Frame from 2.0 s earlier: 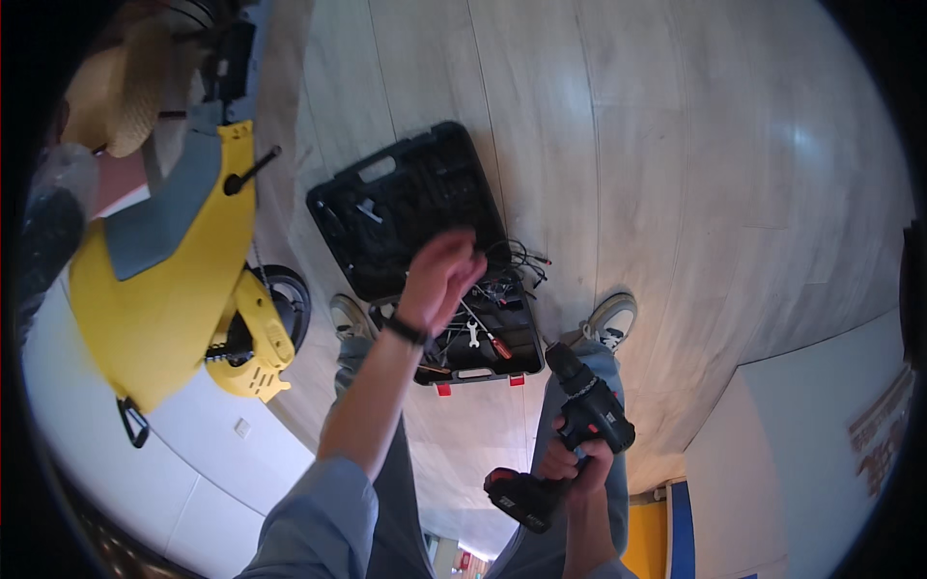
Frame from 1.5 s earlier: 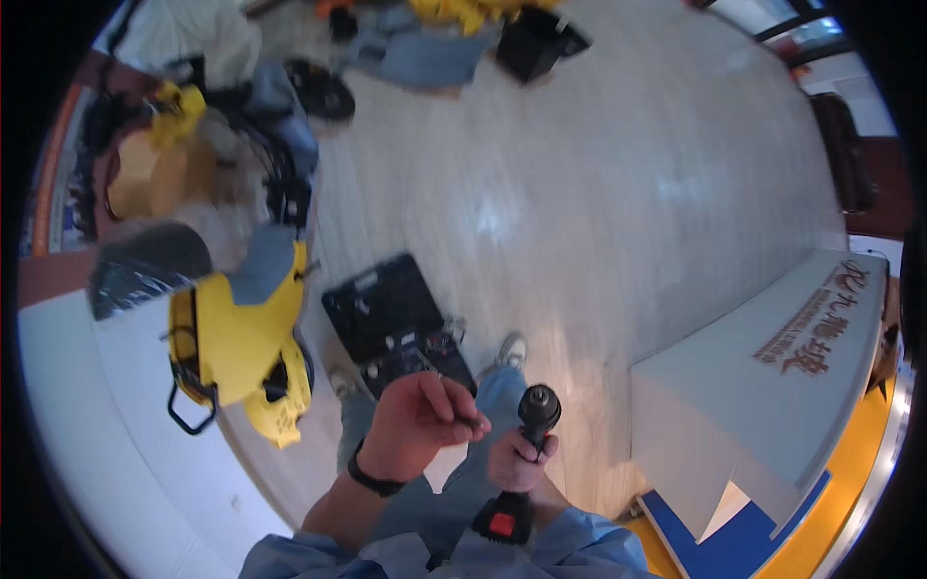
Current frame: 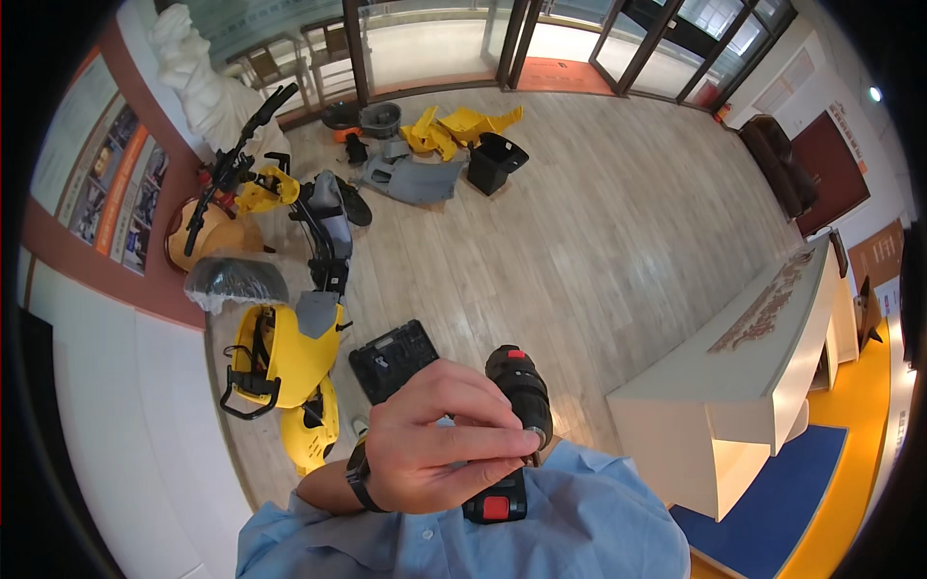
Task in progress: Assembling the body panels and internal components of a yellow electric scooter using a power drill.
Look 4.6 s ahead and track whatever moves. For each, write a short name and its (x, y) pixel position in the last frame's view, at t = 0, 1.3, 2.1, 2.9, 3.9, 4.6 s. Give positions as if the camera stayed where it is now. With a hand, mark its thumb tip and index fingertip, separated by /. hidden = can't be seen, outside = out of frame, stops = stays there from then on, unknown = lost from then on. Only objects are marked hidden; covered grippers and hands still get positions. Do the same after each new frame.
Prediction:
black cordless power drill: (517, 394) (512, 395) (509, 396) (489, 378) (475, 389) (438, 408)
bronze-tinted screwdriver bit: hidden hidden hidden (452, 358) (444, 385) (424, 390)
left hand: (508, 448)/(520, 436) (522, 468)/(536, 455) (514, 482)/(522, 461) (404, 396)/(406, 397) (446, 383)/(455, 382) (404, 375)/(430, 382)
right hand: (520, 410)/(490, 417) (534, 423)/(508, 449) (533, 424)/(511, 445) (506, 386)/(491, 387) (482, 401)/(465, 407) (463, 436)/(443, 390)

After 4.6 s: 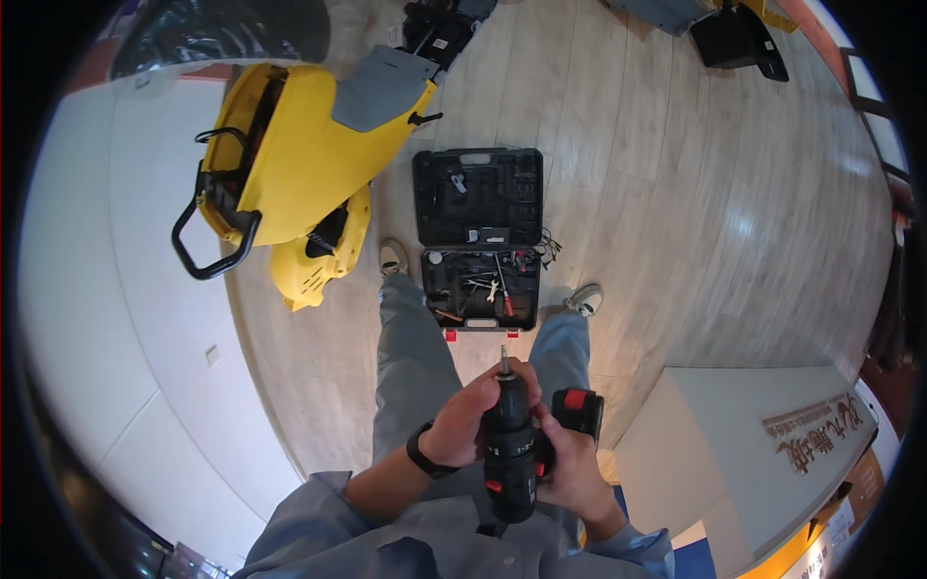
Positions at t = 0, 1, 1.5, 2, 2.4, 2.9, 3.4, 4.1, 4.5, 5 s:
black cordless power drill: (511, 452) outside outside outside outside outside outside outside outside outside
bronze-tinted screwdriver bit: (504, 358) outside outside outside outside outside outside outside outside outside
right hand: (518, 468)/(539, 409) outside outside outside outside outside outside outside outside outside

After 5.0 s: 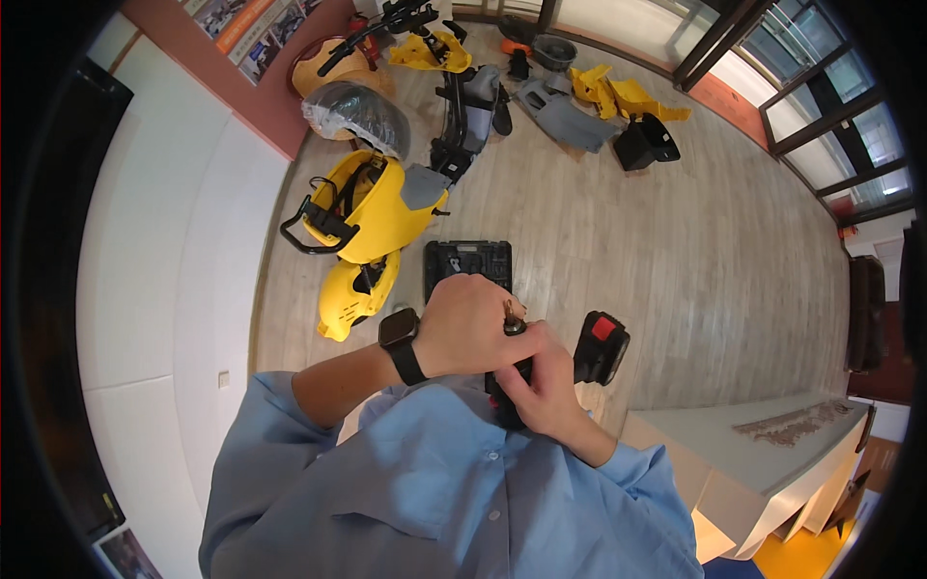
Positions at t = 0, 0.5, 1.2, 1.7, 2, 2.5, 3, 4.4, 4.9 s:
black cordless power drill: (513, 384) (516, 389) (514, 367) (512, 342) (518, 334) (520, 341) (526, 347) (508, 357) (510, 357)
bronze-tinted screwdriver bit: (508, 308) (517, 362) (518, 358) (513, 325) (525, 315) (528, 320) (538, 323) (455, 290) (485, 312)
dark metal driver bit: hidden hidden hidden hidden hidden hidden hidden (479, 304) (500, 328)
left hand: (536, 344)/(504, 335) (510, 402)/(520, 333) (526, 406)/(530, 340) (519, 364)/(518, 314) (540, 351)/(520, 288) (519, 365)/(521, 311) (494, 379)/(499, 345) (459, 274)/(458, 290) (494, 338)/(502, 322)
right hand: (500, 369)/(508, 344) (499, 400)/(510, 354) (487, 391)/(510, 340) (488, 367)/(509, 322) (495, 350)/(520, 311) (496, 353)/(522, 317) (504, 356)/(527, 322) (490, 375)/(509, 342) (492, 373)/(507, 330)

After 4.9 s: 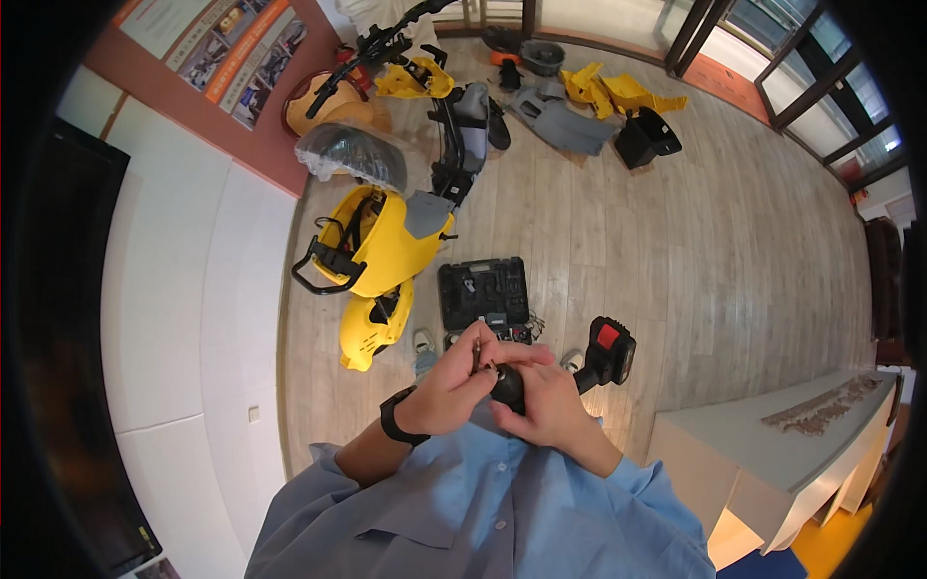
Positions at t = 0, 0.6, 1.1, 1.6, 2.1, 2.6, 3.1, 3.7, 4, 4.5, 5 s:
black cordless power drill: (510, 391) (526, 387) (595, 407) (598, 397) (592, 367) (457, 373) (313, 446) outside outside (225, 538) (181, 486)
dark metal driver bit: (492, 369) (518, 367) (612, 405) (628, 402) (621, 367) (537, 397) (337, 438) (329, 566) outside (238, 560) (184, 493)
left hand: (489, 378)/(493, 364) (495, 374)/(515, 336) (487, 342)/(491, 339) (498, 317)/(500, 314) (506, 308)/(502, 304) (448, 361)/(461, 333) (290, 472)/(300, 424) outside outside (185, 533)/(170, 506) (161, 499)/(146, 471)
right hand: (494, 407)/(505, 365) (508, 400)/(524, 367) (577, 409)/(592, 388) (592, 401)/(607, 392) (586, 372)/(600, 364) (439, 383)/(467, 348) (302, 440)/(333, 409) (346, 576)/outside (307, 577)/outside (219, 526)/(220, 529) (181, 479)/(173, 471)

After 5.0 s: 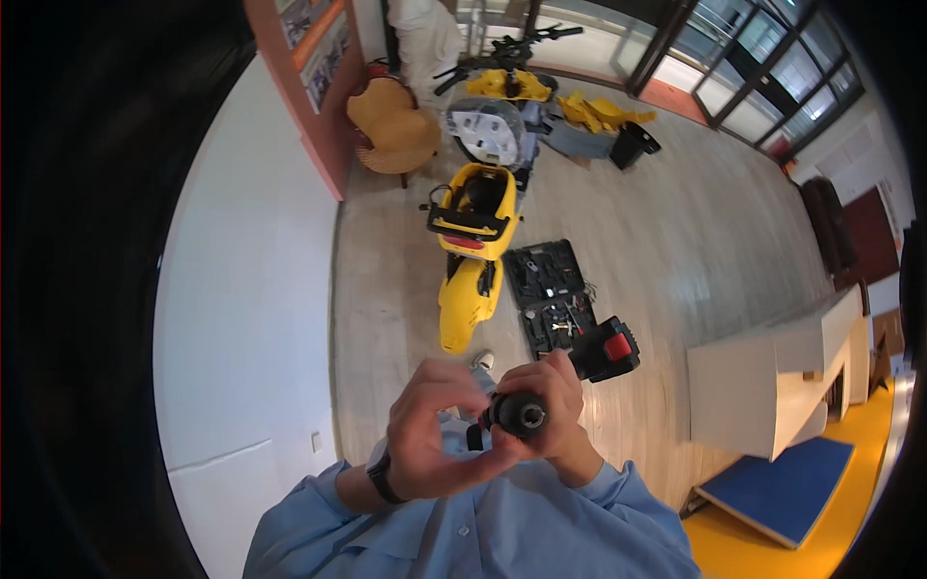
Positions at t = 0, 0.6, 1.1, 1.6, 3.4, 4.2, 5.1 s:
black cordless power drill: (516, 414) (527, 324) (503, 264) (457, 238) (453, 205) (449, 246) (485, 254)
dark metal driver bit: (535, 417) (533, 334) (520, 248) (469, 241) (475, 210) (474, 233) hidden
left hand: (514, 449)/(478, 401) (540, 358)/(535, 275) (518, 339)/(505, 229) (479, 258)/(467, 203) (473, 235)/(464, 195) (455, 249)/(455, 242) (479, 238)/(492, 249)
right hand: (490, 418)/(512, 384) (497, 342)/(516, 296) (490, 271)/(516, 230) (460, 241)/(495, 219) (444, 208)/(463, 172) (446, 244)/(467, 235) (483, 264)/(496, 257)

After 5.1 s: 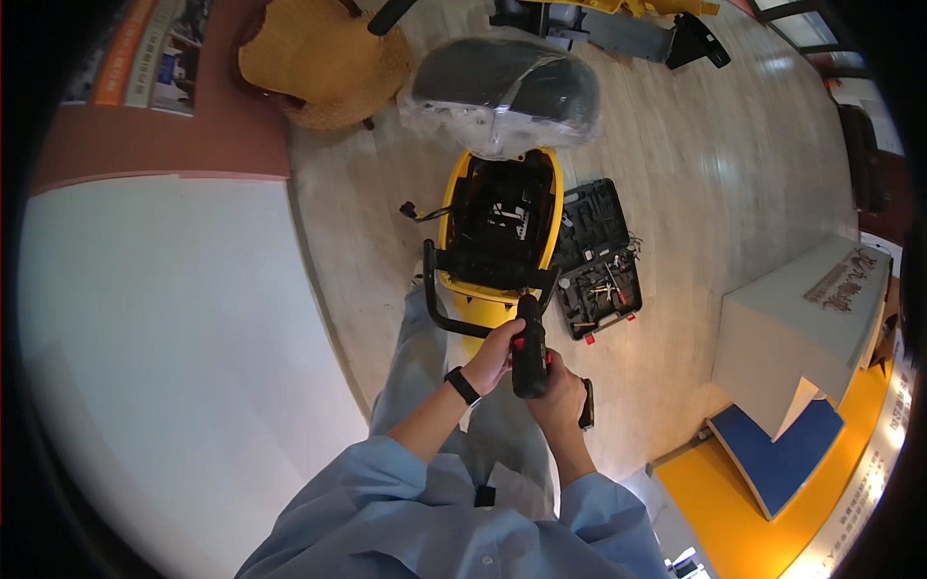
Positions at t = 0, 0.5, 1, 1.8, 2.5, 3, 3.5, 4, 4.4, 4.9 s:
black cordless power drill: (529, 352) (528, 328) (534, 314) (547, 317) (582, 345) (501, 389) (485, 396) (488, 422) (470, 355) (473, 330)
dark metal driver bit: hidden hidden hidden hidden (546, 296) (521, 351) (502, 353) (483, 355) (466, 297) hidden
left hand: (516, 320)/(537, 332) (516, 307)/(538, 317) (514, 289)/(544, 302) (520, 286)/(556, 300) (558, 312)/(583, 329) (476, 321)/(509, 317) (467, 307)/(480, 313) (445, 299)/(470, 311) (449, 305)/(482, 315) (461, 304)/(489, 309)
right hand: (528, 379)/(545, 355) (527, 356)/(542, 334) (536, 339)/(547, 323) (542, 332)/(553, 313) (570, 383)/(581, 354) (510, 391)/(519, 387) (495, 407)/(508, 390) (485, 418)/(498, 399) (482, 379)/(496, 356) (487, 346)/(497, 313)

